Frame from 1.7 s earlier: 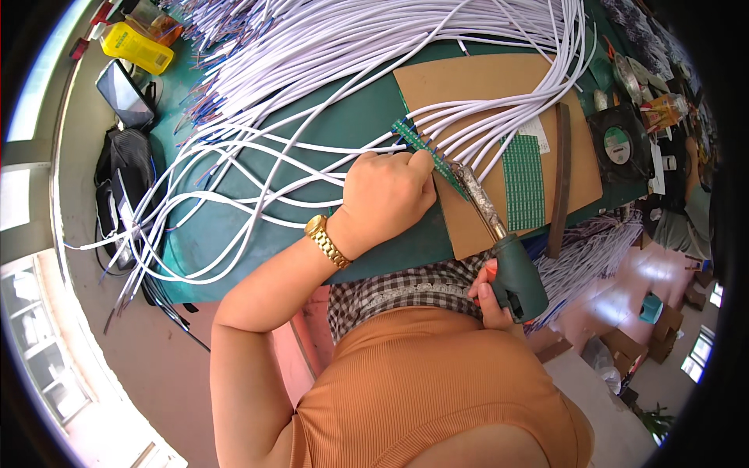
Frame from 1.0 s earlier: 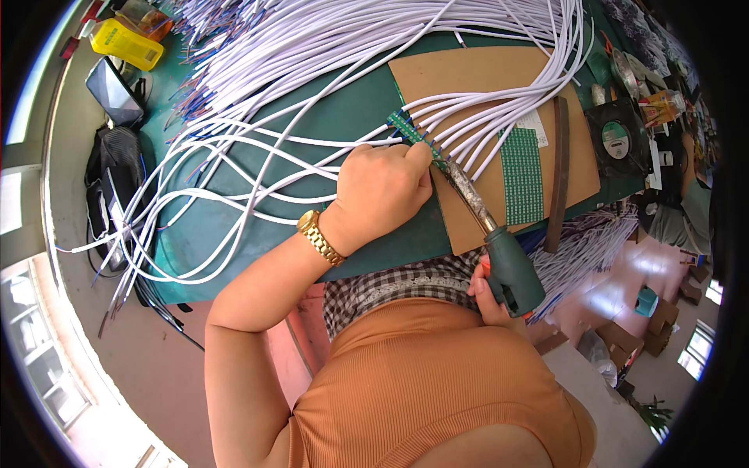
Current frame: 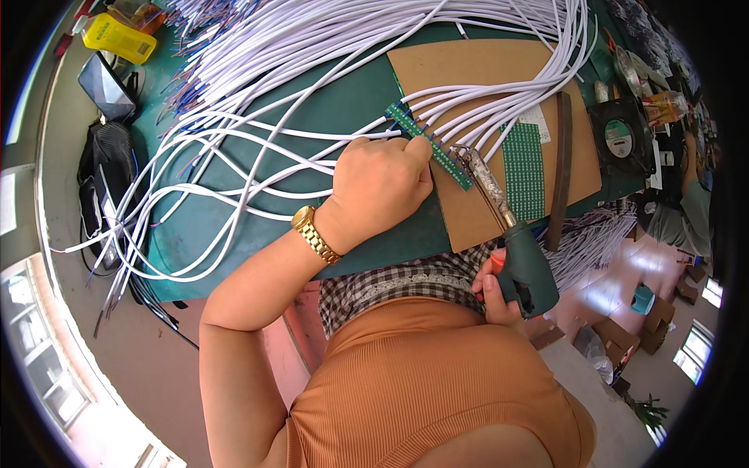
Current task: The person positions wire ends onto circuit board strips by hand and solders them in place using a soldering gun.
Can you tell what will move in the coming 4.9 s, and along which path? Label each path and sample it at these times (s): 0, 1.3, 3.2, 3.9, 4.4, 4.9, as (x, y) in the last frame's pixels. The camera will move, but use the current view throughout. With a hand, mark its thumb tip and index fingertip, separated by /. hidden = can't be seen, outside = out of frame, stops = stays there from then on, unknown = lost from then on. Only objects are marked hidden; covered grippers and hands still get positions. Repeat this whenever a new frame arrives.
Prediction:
green soldering gun: (521, 247) (517, 247) (497, 236) (522, 238) (514, 240) (512, 240)
white cable: (213, 192) (215, 195) (197, 193) (197, 193) (233, 201) (227, 201)
left hand: (416, 162)/(408, 168) (417, 162)/(409, 167) (398, 110)/(387, 103) (451, 96)/(438, 100) (419, 163)/(401, 164) (414, 172)/(405, 169)
right hand: (482, 277)/(492, 252) (482, 275)/(489, 254) (466, 259)/(472, 251) (492, 263)/(501, 239) (485, 269)/(489, 244) (480, 271)/(485, 245)

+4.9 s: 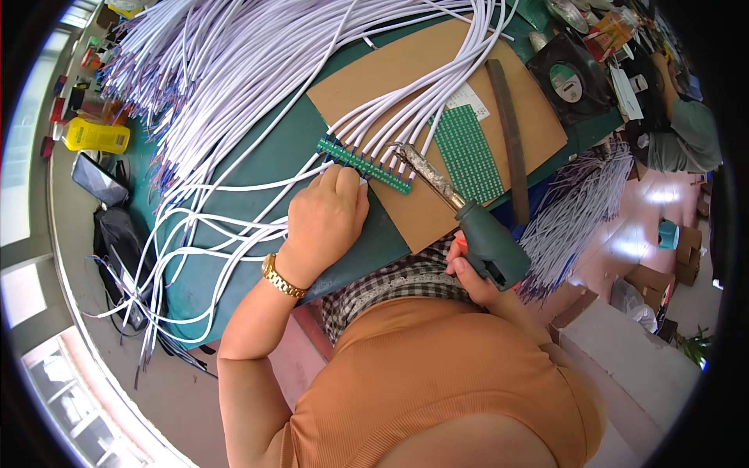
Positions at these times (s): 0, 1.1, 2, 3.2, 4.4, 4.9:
green soldering gun: (479, 225) (482, 226) (484, 227) (483, 235) (478, 247) (490, 234)
right hand: (454, 263)/(452, 237) (453, 264)/(454, 252) (458, 264)/(454, 237) (455, 271)/(455, 263) (455, 275)/(455, 265) (463, 264)/(466, 247)

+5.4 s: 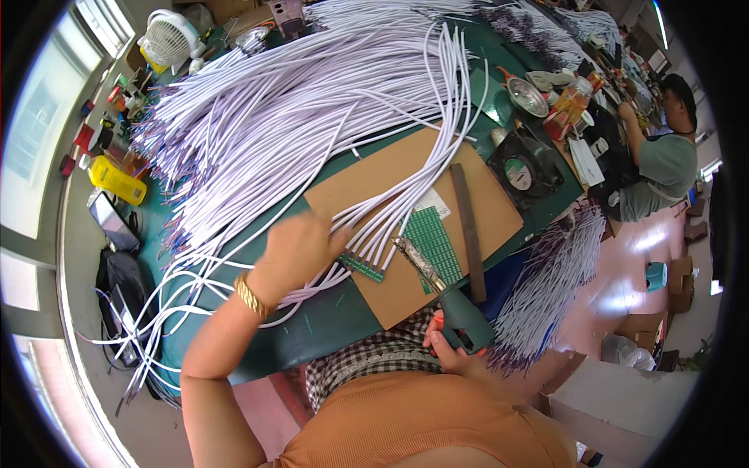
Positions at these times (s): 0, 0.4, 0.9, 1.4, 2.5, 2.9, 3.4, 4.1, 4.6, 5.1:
green soldering gun: (456, 305) (468, 307) (459, 297) (483, 279) (460, 303) (455, 308) (455, 307) (435, 337) (440, 342) (456, 319)
white cable: (302, 190) (301, 147) (57, 275) (160, 261) (213, 279) (219, 282) (224, 282) (224, 284) (220, 284) (216, 284)
left hand: (348, 225)/(329, 225) (332, 111)/(325, 118) unknown
right hand: (432, 335)/(434, 314) (442, 333)/(448, 313) (435, 329)/(440, 308) (453, 311)/(457, 292) (436, 338)/(437, 314) (430, 344)/(431, 318) (429, 344)/(430, 318) (413, 356)/(414, 353) (417, 365)/(420, 348) (429, 347)/(429, 330)

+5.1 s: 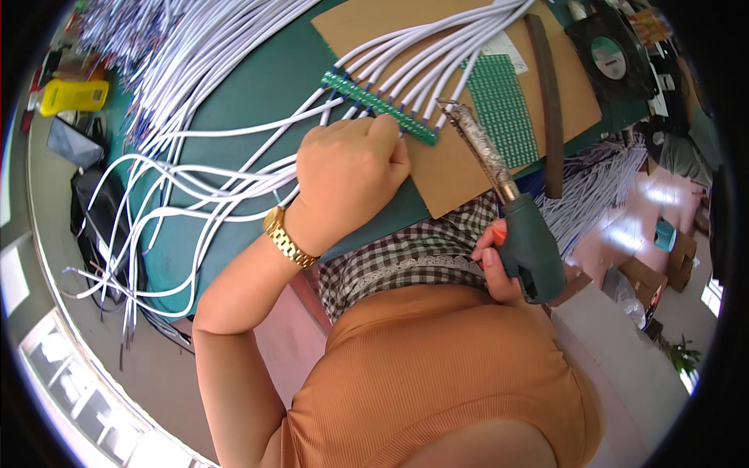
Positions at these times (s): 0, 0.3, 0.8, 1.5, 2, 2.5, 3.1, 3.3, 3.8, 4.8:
green soldering gun: (523, 221) (541, 205) (551, 185) (568, 211) (584, 209) (579, 218) (549, 185) (544, 178) (535, 172) (504, 235)
white cable: (173, 174) (166, 199) (152, 198) (135, 167) hidden hidden hidden hidden hidden hidden
white cable: hidden hidden hidden hidden outside (233, 50) (265, 104) (257, 104) (249, 100) (224, 82)
left hand: (392, 140)/(377, 149) (412, 140)/(398, 139) (410, 145)/(401, 137) (348, 89)/(343, 67) outside outside/(458, 21) (462, 237)/(447, 240) (461, 237)/(443, 234) (452, 228)/(437, 226) (394, 147)/(378, 149)
right hand: (483, 253)/(486, 230) (501, 238)/(512, 208) (513, 212)/(524, 188) (528, 235)/(538, 207) (546, 232)/(553, 208) (538, 243)/(552, 220) (497, 239)/(518, 190) (489, 234)/(508, 187) (470, 220)/(491, 173) (474, 258)/(477, 248)

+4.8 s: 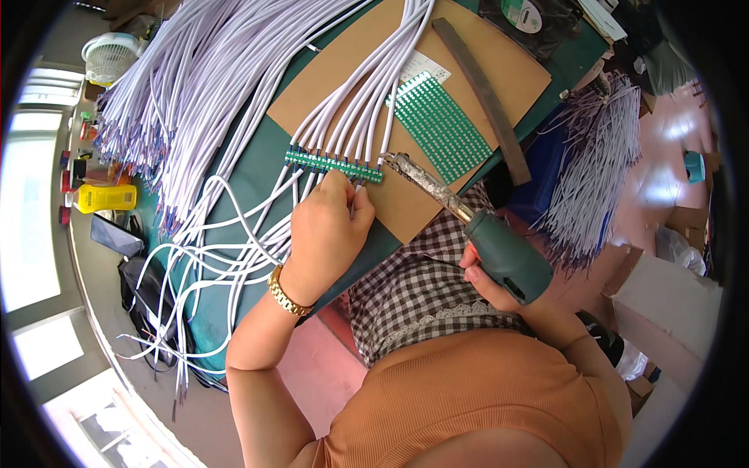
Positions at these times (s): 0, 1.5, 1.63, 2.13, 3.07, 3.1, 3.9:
green soldering gun: (491, 236) (471, 236) (479, 231) (496, 219) (476, 227) (475, 227) (486, 231)
right hand: (469, 268)/(467, 257) (463, 275)/(460, 263) (468, 270)/(460, 257) (474, 265)/(471, 241) (464, 269)/(464, 256) stops

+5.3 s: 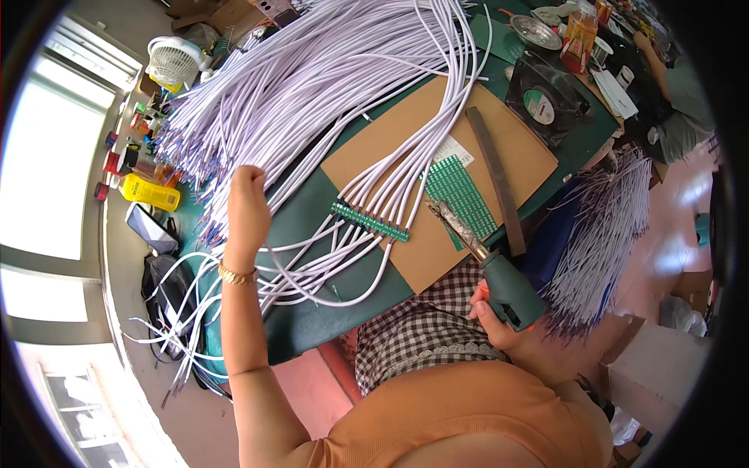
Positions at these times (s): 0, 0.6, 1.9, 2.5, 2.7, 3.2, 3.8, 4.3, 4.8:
green soldering gun: (501, 275) (520, 260) (523, 262) (495, 248) (490, 245) (499, 246) (512, 281) (497, 308) (485, 309)
white cable: (255, 187) (55, 292) (205, 222) (257, 296) (265, 302) (253, 313) (235, 302) (241, 293) (238, 294)
left hand: (259, 179)/(261, 179) (57, 288)/(66, 294) (175, 152)/(184, 151) (425, 296)/(415, 295) (433, 299)/(420, 297) (427, 292)/(415, 293) (393, 256)/(381, 258) (394, 254)/(383, 255) (395, 255)/(385, 253)
right hand: (479, 306)/(477, 287) (489, 294)/(492, 272) (494, 297)/(496, 273) (456, 298)/(464, 263) (446, 297)/(458, 259) (448, 283)/(453, 278) (478, 314)/(479, 287) (475, 331)/(475, 323) (466, 334)/(467, 328)

